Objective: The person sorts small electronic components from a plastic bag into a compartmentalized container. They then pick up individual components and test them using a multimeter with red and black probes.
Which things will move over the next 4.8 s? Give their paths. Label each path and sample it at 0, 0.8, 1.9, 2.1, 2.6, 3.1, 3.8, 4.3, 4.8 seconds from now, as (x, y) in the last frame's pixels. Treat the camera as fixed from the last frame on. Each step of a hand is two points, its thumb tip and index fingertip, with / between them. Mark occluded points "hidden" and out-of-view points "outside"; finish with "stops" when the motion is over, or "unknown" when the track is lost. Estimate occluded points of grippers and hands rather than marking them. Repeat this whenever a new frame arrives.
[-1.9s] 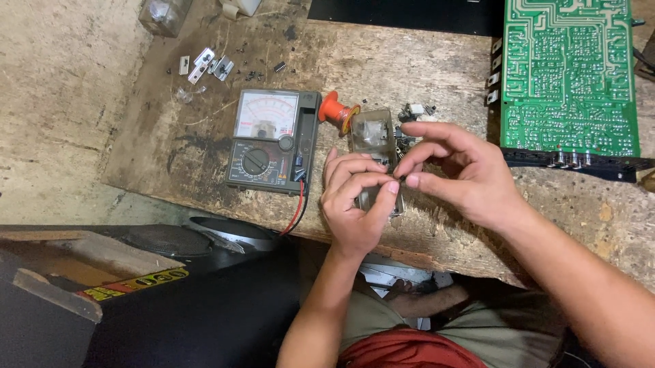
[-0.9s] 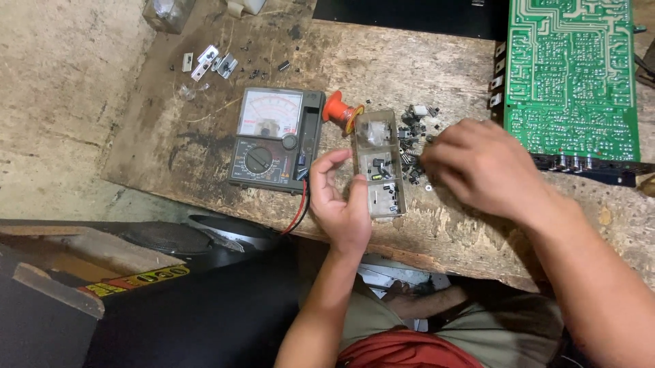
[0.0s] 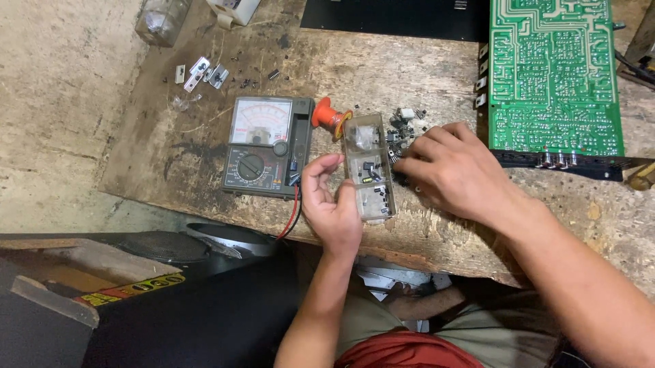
left hand: (344, 184)/(335, 158) (346, 180)/(334, 157) (346, 179)/(335, 158) (347, 180)/(335, 157) (349, 183)/(340, 153) (345, 186)/(341, 164) (345, 187)/(346, 174) (385, 178)/(383, 167) (386, 184)/(387, 180)
right hand: (414, 176)/(409, 174) (450, 143)/(447, 128) (433, 146)/(436, 127) (430, 146)/(441, 116) (416, 169)/(413, 162) (401, 182)/(407, 182) (399, 185)/(401, 178) (403, 183)/(396, 177) (394, 186)/(393, 181)

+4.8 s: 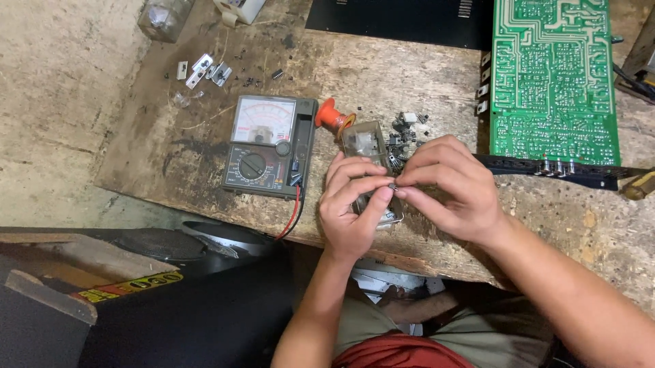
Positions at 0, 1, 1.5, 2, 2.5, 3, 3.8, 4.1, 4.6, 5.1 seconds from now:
left hand: (391, 187)/(392, 184) (350, 173)/(345, 156) (348, 171)/(342, 154) (349, 172)/(342, 155) (396, 183)/(392, 170) (402, 186)/(397, 180) (405, 189)/(394, 186) (407, 191)/(395, 188) (409, 196)/(396, 192) (406, 196)/(395, 194)
right hand: (398, 190)/(398, 185) (420, 172)/(413, 160) (414, 199)/(407, 184) (417, 202)/(407, 185) (411, 181)/(405, 180) (405, 184)/(401, 189) (405, 184)/(401, 193) (404, 185)/(403, 195) (404, 188)/(403, 199) (403, 191)/(396, 190)

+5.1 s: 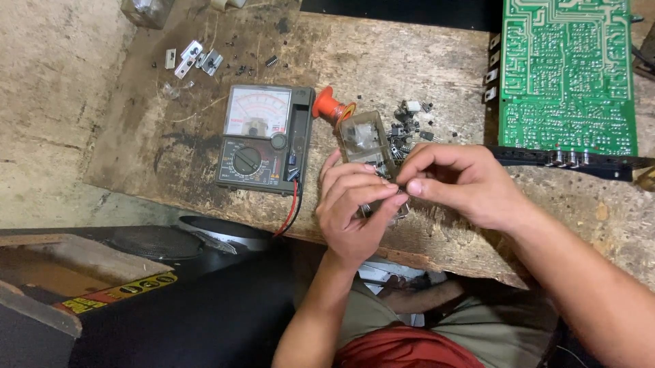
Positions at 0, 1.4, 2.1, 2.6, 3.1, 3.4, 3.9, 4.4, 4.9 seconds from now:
small black transistor: (402, 189) (403, 188) (404, 188) (457, 151) outside outside outside outside (411, 103)
left hand: (408, 192)/(396, 191) (411, 191)/(398, 188) (411, 190)/(398, 187) (468, 158)/(452, 150) unknown
right hand: (405, 187)/(397, 186) (406, 187)/(400, 187) (404, 187)/(400, 187) (460, 145)/(450, 142) outside outside outside outside (425, 105)/(417, 104)

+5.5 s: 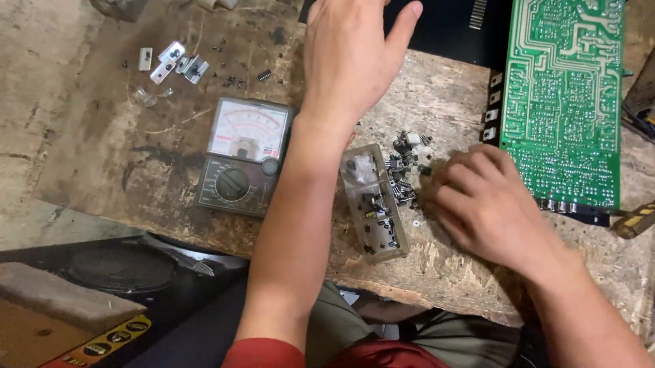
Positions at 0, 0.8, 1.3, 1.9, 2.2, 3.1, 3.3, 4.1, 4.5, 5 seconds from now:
small black transistor: hidden hidden hidden hidden (480, 60) (476, 66) (476, 64) (464, 66) hidden hidden
left hand: (414, 5)/outside (366, 81)/(369, 72) (347, 106)/(352, 86) (393, 84)/(398, 69) (472, 62)/(450, 21) (473, 65)/(443, 21) (472, 64)/(443, 22) (451, 65)/(442, 43) (345, 85)/(362, 64) (510, 100)/(520, 86)
right hand: (425, 215)/(428, 200) (412, 215)/(421, 211) (415, 217)/(422, 215) (416, 219)/(419, 216) (414, 220)/(419, 219) (412, 219)/(418, 217) (411, 220)/(418, 219) (417, 219)/(419, 215) (489, 194)/(493, 190) (536, 152)/(564, 111)

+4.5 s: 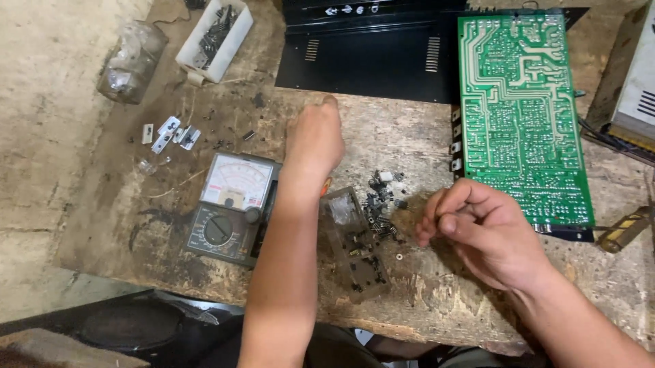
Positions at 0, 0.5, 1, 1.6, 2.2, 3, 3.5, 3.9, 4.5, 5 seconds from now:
small black transistor: hidden (482, 172) (478, 169) (479, 172) (477, 174) (411, 215) hidden hidden hidden hidden
left hand: (316, 134)/(330, 113) (444, 141)/(453, 128) (479, 167)/(485, 166) (477, 169)/(487, 165) (477, 174)/(485, 167) (330, 107)/(319, 98) (344, 113)/(329, 100) stops
right hand: (441, 227)/(443, 223) (479, 183)/(497, 144) (478, 184)/(511, 131) (482, 188)/(512, 128) (481, 189)/(512, 134) (421, 221)/(422, 207) (362, 245)/(358, 224) (428, 193)/(422, 177) (413, 208)/(428, 199) (417, 222)/(414, 216)

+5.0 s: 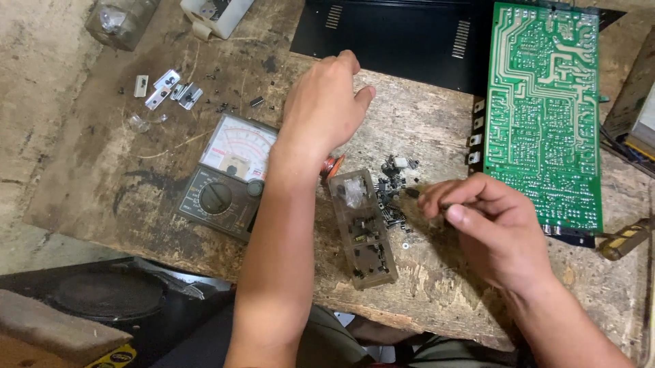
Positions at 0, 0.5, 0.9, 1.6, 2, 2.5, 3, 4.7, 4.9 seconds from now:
small black transistor: (446, 208) (483, 204) (484, 204) (494, 194) (495, 165) (499, 171) (483, 238) hidden hidden
left hand: (372, 90)/(354, 71) (372, 94)/(355, 71) (373, 95)/(355, 71) (436, 117)/(443, 90) (491, 164)/(504, 160) (502, 175)/(500, 176) (467, 255)/(469, 213) outside outside
right hand: (447, 213)/(444, 206) (487, 212)/(477, 210) (489, 210)/(481, 208) (502, 199)/(490, 197) (506, 175)/(497, 179) (500, 182)/(505, 162) (478, 228)/(487, 230) outside outside

